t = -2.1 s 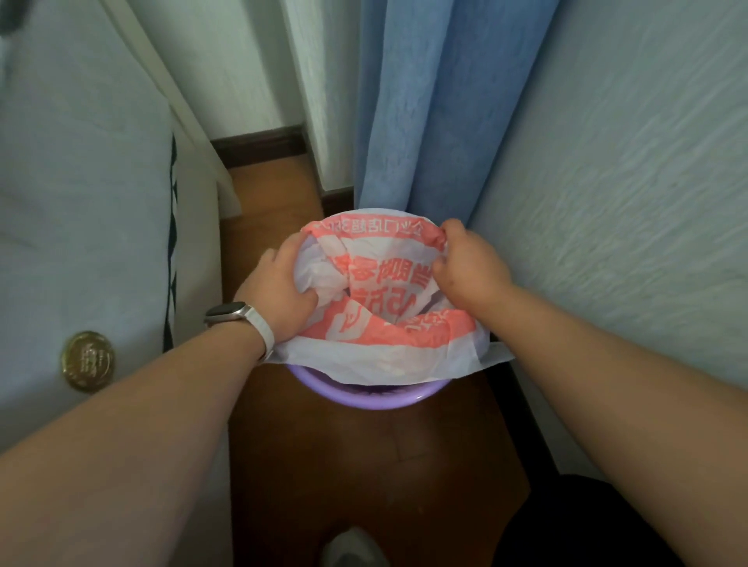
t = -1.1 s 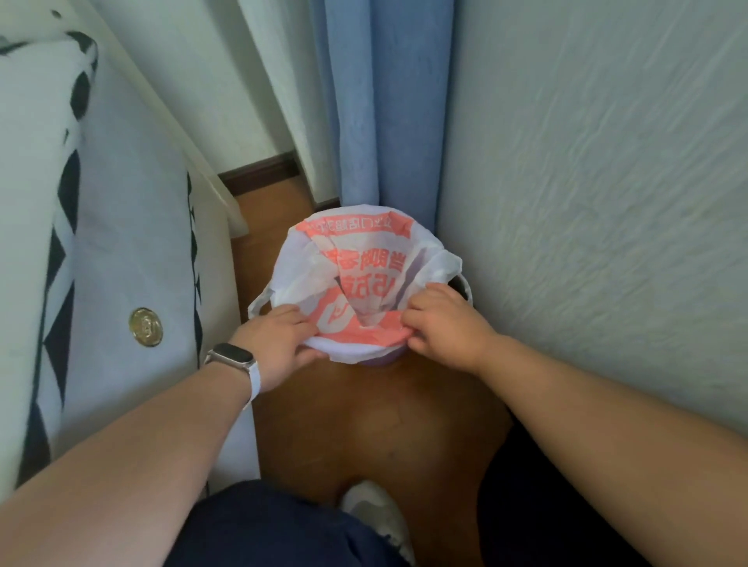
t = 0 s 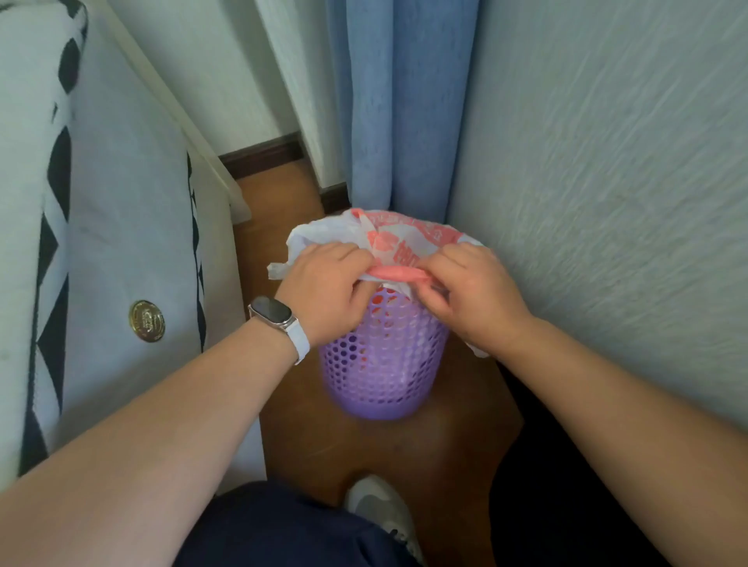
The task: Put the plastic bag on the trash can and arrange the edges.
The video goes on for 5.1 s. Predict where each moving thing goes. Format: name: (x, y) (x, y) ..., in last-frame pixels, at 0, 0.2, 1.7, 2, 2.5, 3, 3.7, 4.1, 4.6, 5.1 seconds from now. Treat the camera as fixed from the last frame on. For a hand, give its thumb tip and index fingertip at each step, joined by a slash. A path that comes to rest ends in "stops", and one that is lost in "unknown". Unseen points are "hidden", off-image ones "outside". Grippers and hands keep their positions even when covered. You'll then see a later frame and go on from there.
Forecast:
white plastic bag with red print: (393, 248) (400, 267) (404, 247) (393, 253) (403, 267) (395, 260) (385, 260) (400, 270) (391, 260) (391, 263)
purple perforated trash can: (383, 348) (388, 367) (397, 363) (390, 361) (390, 371) (395, 373) (385, 375) (398, 375) (394, 358) (391, 360)
left hand: (371, 277)/(365, 277) (373, 271)/(370, 266) (403, 284)/(406, 269) (376, 270)/(384, 271) (391, 281)/(398, 262) (367, 271)/(379, 273) (361, 274)/(374, 271) (388, 275)/(392, 265) (391, 269)/(381, 265) (380, 277)/(378, 274)
right hand: (418, 279)/(426, 275) (419, 271)/(430, 272) (409, 277)/(420, 283) (408, 280)/(411, 257) (407, 269)/(424, 282) (412, 270)/(425, 273) (410, 270)/(424, 266) (410, 279)/(422, 277) (409, 266)/(406, 260) (401, 278)/(414, 278)

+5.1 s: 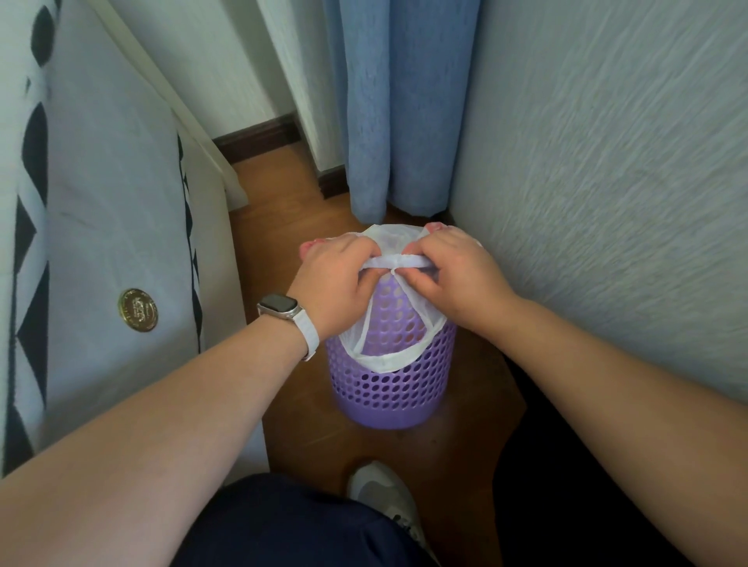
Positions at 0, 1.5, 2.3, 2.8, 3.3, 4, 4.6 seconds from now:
purple perforated trash can: (393, 348) (392, 353) (379, 347) (373, 339) (369, 347) (390, 349) (386, 342)
left hand: (381, 262)/(378, 260) (356, 283)/(370, 258) (361, 272)/(371, 262) (348, 260)/(357, 247) (386, 260)/(378, 257) (373, 265)/(375, 261) (368, 254)/(371, 249)
right hand: (403, 263)/(416, 263) (401, 281)/(408, 257) (392, 275)/(398, 253) (410, 257)/(411, 255) (399, 271)/(412, 268) (403, 265)/(406, 259) (415, 254)/(415, 244)

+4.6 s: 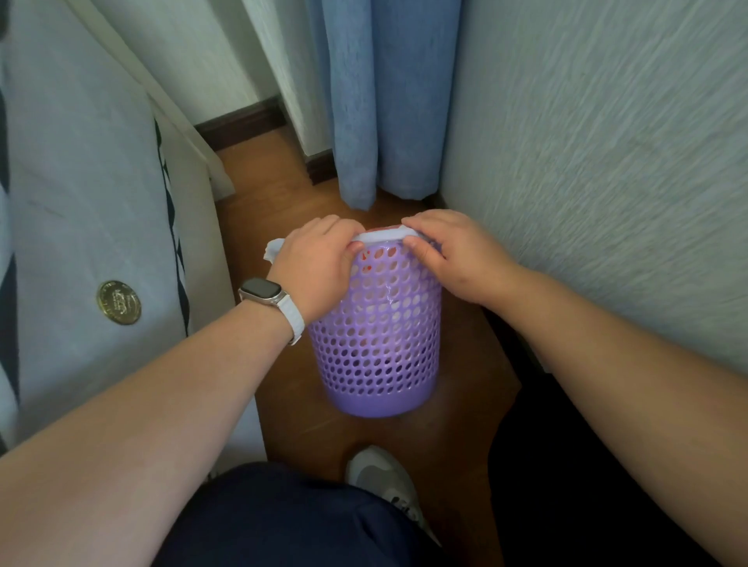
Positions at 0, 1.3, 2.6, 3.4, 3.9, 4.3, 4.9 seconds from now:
purple perforated trash can: (378, 327) (377, 328) (381, 325) (391, 334) (386, 342) (383, 341) (375, 341)
left hand: (356, 238)/(360, 233) (356, 247)/(358, 236) (382, 246)/(382, 227) (353, 250)/(364, 249) (382, 254)/(380, 252) (370, 249)/(366, 252) (376, 251)/(384, 232)
right hand: (404, 237)/(405, 226) (401, 235)/(404, 227) (389, 242)/(400, 248) (395, 249)/(395, 237) (383, 250)/(406, 257) (397, 252)/(396, 227) (391, 249)/(397, 254)

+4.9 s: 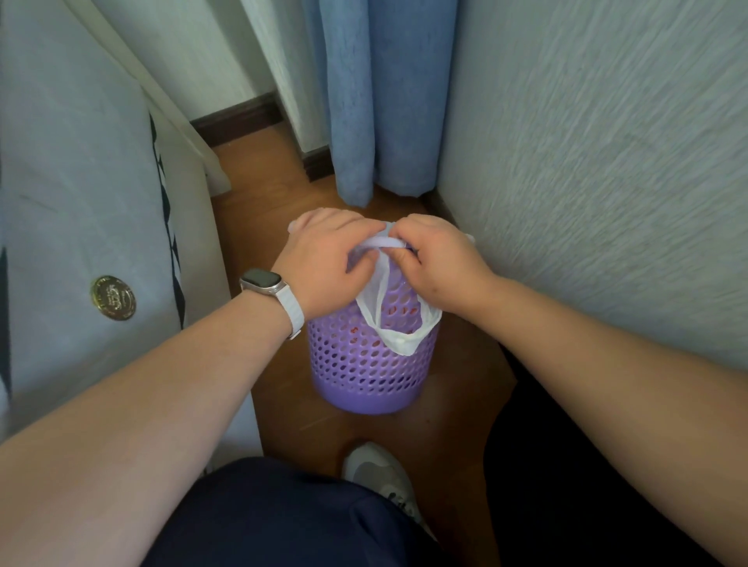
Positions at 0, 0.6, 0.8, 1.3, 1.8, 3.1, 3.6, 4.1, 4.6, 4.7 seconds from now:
purple perforated trash can: (372, 337) (367, 328) (363, 330) (359, 331) (354, 326) (367, 331) (360, 324) (369, 325) (385, 319) (395, 324)
left hand: (372, 247)/(381, 228) (346, 242)/(357, 232) (371, 246)/(369, 224) (358, 244)/(366, 237) (351, 242)/(360, 223) (363, 253)/(374, 240) (344, 242)/(356, 228) (362, 254)/(377, 234) (350, 238)/(354, 224) (365, 249)/(371, 219)
right hand: (387, 245)/(393, 250) (396, 242)/(401, 243) (385, 251)/(400, 253) (372, 260)/(384, 247) (384, 248)/(400, 252) (375, 258)/(380, 239) (389, 249)/(399, 247) (377, 251)/(393, 246) (400, 236)/(413, 237) (396, 236)/(412, 239)

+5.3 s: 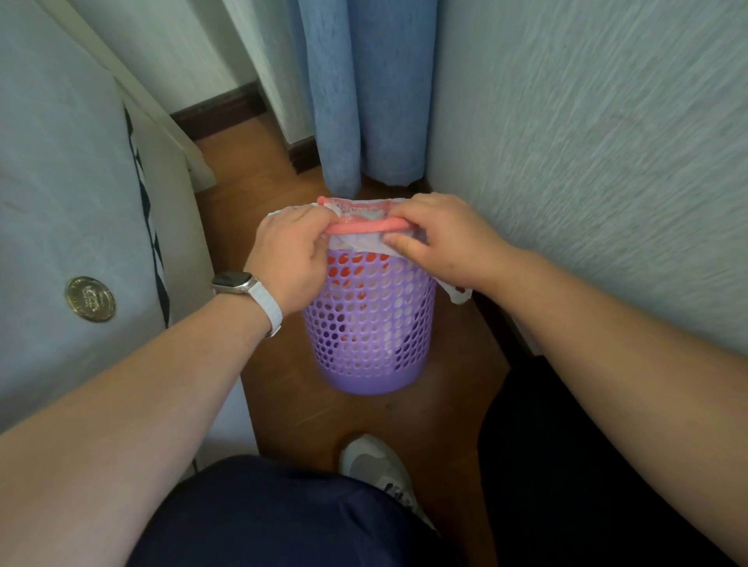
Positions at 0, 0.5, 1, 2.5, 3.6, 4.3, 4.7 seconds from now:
purple perforated trash can: (370, 313) (365, 320) (350, 315) (358, 320) (360, 320) (349, 317) (354, 305)
left hand: (321, 230)/(335, 224) (363, 247)/(374, 225) (316, 233)/(329, 222) (363, 245)/(362, 233) (335, 239)/(347, 230) (351, 235)/(346, 231) (336, 223)/(332, 223)
right hand: (383, 235)/(390, 225) (364, 232)/(377, 237) (385, 233)/(390, 229) (377, 243)/(381, 245) (371, 255)/(378, 222) (362, 250)/(391, 249) (377, 230)/(388, 230)

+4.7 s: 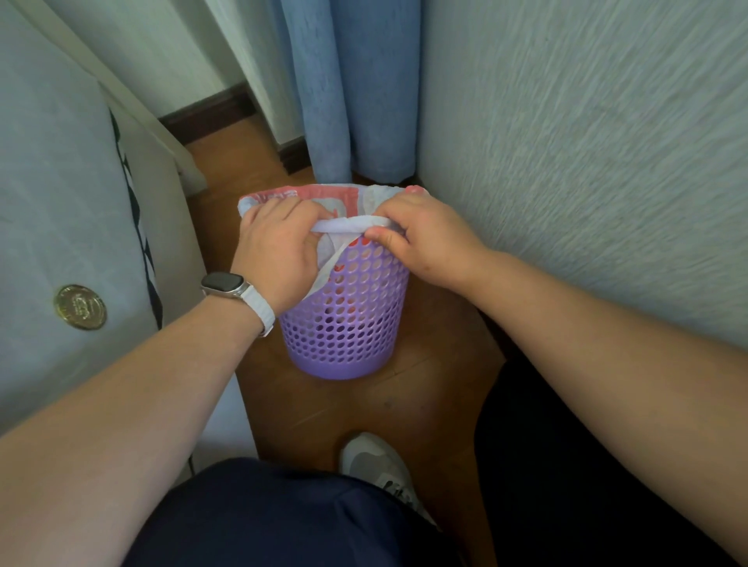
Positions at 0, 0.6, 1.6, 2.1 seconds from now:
white plastic bag with red print: (347, 210) (345, 208) (321, 181) (320, 212)
purple perforated trash can: (347, 304) (344, 302) (341, 278) (351, 304)
left hand: (326, 223)/(322, 223) (312, 226)/(319, 216) (300, 251)/(303, 238) (311, 295)/(312, 291)
right hand: (367, 229)/(379, 228) (373, 226)/(390, 233) (377, 242)/(372, 232) (375, 276)/(372, 262)

